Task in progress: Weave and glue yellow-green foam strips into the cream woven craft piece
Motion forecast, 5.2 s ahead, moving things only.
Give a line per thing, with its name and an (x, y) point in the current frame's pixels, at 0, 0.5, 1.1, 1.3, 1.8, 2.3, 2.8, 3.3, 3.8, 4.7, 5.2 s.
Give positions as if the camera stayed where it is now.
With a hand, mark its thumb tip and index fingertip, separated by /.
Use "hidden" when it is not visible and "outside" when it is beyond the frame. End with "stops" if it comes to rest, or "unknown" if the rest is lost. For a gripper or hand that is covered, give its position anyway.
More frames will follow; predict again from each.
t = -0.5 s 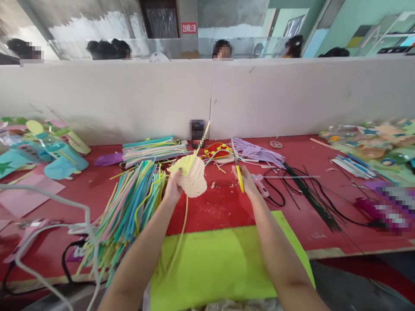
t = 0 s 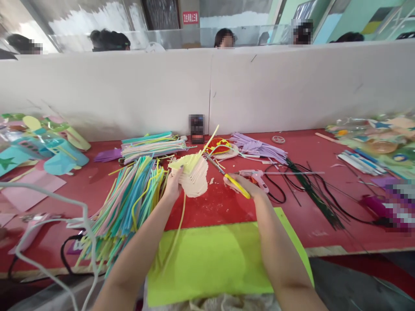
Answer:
cream and yellow woven craft piece: (193, 175) (198, 180) (197, 180) (197, 181) (197, 181) (198, 181) (197, 180) (200, 180) (197, 180) (198, 178) (201, 186)
yellow-handled scissors: (231, 170) (226, 178) (226, 177) (226, 178) (228, 179) (227, 178) (226, 175) (221, 178) (215, 171) stops
short pale yellow pipe cleaner piece: (211, 138) (221, 148) (219, 150) hidden hidden hidden hidden hidden hidden hidden hidden
left hand: (184, 168)/(183, 164) (191, 171)/(189, 167) (191, 171)/(189, 167) (191, 171)/(188, 166) (190, 171)/(189, 167) (191, 171)/(188, 166) (191, 172)/(189, 168) (191, 175)/(190, 172) (190, 171)/(189, 165) (191, 172)/(193, 171) (195, 178)/(200, 174)

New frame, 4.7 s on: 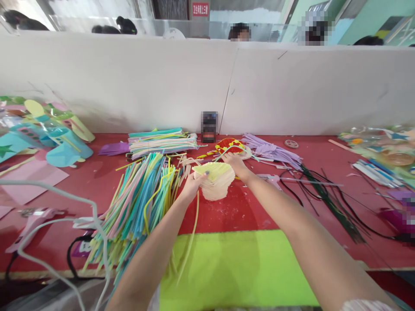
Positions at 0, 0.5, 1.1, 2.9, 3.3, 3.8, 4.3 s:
cream and yellow woven craft piece: (215, 181) (219, 190) (221, 198) (229, 204) stops
long pale yellow pipe cleaner: (193, 232) (193, 235) (193, 237) (180, 214) (189, 192) stops
short pale yellow pipe cleaner piece: hidden hidden hidden (255, 174) (236, 181) (231, 186) (230, 185)
left hand: (208, 174)/(208, 172) (213, 181)/(215, 176) (217, 183)/(219, 181) (185, 178)/(181, 175) (223, 191)/(225, 181) (221, 194)/(222, 192) (223, 201)/(225, 201)
right hand: (225, 161)/(223, 160) (229, 158)/(226, 158) (225, 155)/(224, 158) (252, 172)/(247, 175) (240, 178)/(240, 182) (229, 186)/(230, 189) (226, 191)/(228, 195)

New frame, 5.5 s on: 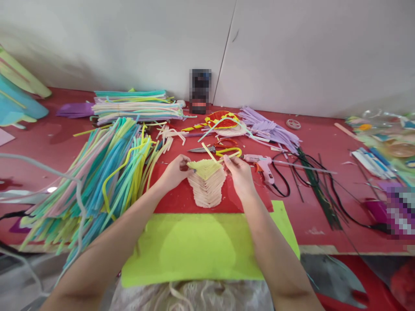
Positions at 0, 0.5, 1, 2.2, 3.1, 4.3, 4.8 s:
cream and yellow woven craft piece: (207, 182) (204, 174) (203, 172) stops
short pale yellow pipe cleaner piece: (211, 155) (205, 172) (204, 171) (204, 171) (204, 170) (203, 167) (202, 168)
left hand: (195, 172)/(189, 164) (191, 161)/(189, 157) (189, 155)/(196, 156) (201, 170)/(201, 161) (202, 172)/(203, 163) (194, 160)/(197, 159) (192, 158)/(194, 159)
right hand: (224, 157)/(222, 162) (210, 167)/(210, 173) (210, 165)/(209, 171) (209, 167)/(209, 173) (211, 164)/(214, 172) (215, 163)/(213, 161) (214, 164)/(211, 162)

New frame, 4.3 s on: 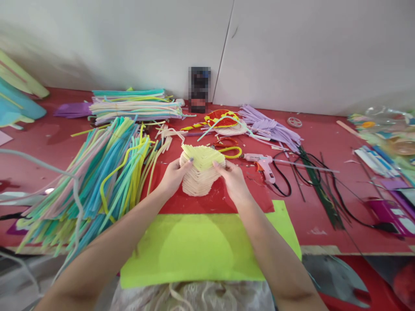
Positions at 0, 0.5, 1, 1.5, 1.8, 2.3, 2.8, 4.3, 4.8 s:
cream and yellow woven craft piece: (201, 170) (200, 171) (199, 171) (200, 174) (201, 180) hidden hidden (195, 186) (197, 189)
long pale yellow pipe cleaner: (154, 164) (154, 164) (154, 164) (154, 164) (154, 164) (154, 167) (172, 151) (237, 172) (226, 170)
short pale yellow pipe cleaner piece: (202, 167) (201, 168) (202, 168) (208, 154) (202, 122) (178, 148) stops
left hand: (193, 160)/(196, 159) (191, 158)/(193, 158) (191, 160)/(192, 158) (194, 163)/(193, 161) (198, 168)/(193, 166) unknown
right hand: (214, 163)/(212, 160) (213, 164)/(211, 162) (210, 168)/(209, 166) (216, 163)/(215, 165) (205, 134)/(204, 135) (148, 168)/(158, 166) (174, 145)/(177, 145) (234, 171)/(231, 170) (226, 173)/(222, 177)

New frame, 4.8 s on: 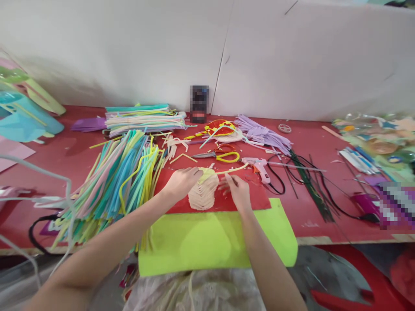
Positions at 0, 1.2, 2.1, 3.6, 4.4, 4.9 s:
long pale yellow pipe cleaner: (227, 172) (217, 173) (233, 199) (233, 177) (232, 176) (234, 180)
left hand: (197, 178)/(199, 179) (206, 202)/(211, 186) (198, 204)/(195, 184) (201, 211)/(199, 189) stops
right hand: (227, 175)/(224, 179) (221, 177)/(216, 169) (210, 194)/(202, 187) (214, 187)/(205, 186) (213, 187)/(205, 186) (210, 186)/(204, 185)

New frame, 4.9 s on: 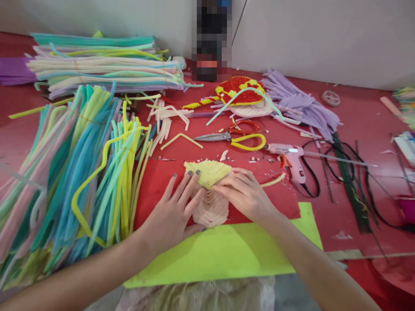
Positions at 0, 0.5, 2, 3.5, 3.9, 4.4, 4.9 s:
long pale yellow pipe cleaner: (262, 186) (259, 194) (238, 168) (239, 166) stops
right hand: (223, 191)/(213, 188) (214, 190)/(212, 188) (235, 184)/(224, 181) (230, 194)/(223, 178) stops

